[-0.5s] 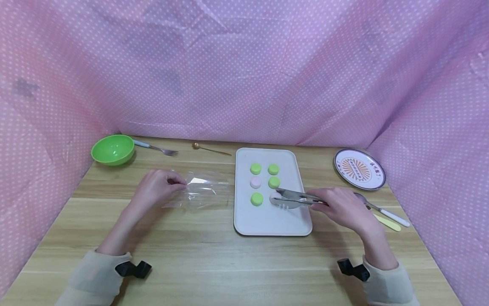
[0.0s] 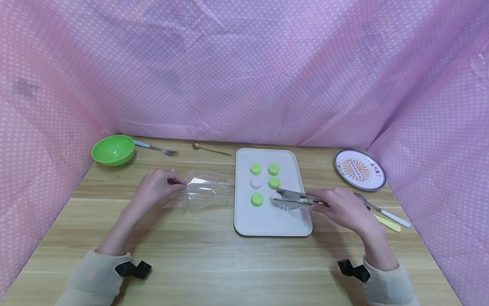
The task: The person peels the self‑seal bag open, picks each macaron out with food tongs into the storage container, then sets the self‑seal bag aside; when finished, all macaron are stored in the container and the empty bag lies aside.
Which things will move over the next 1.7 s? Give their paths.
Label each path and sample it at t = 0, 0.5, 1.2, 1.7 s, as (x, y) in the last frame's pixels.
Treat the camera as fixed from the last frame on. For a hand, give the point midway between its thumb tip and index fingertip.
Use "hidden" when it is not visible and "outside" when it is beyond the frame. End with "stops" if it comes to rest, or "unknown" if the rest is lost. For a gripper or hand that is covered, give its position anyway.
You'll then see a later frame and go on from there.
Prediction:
metal food tongs: (298, 199) (299, 199) (312, 180) (325, 184)
clear plastic self-seal bag: (199, 190) (198, 190) (200, 191) (190, 186)
right hand: (308, 203) (308, 203) (319, 180) (325, 175)

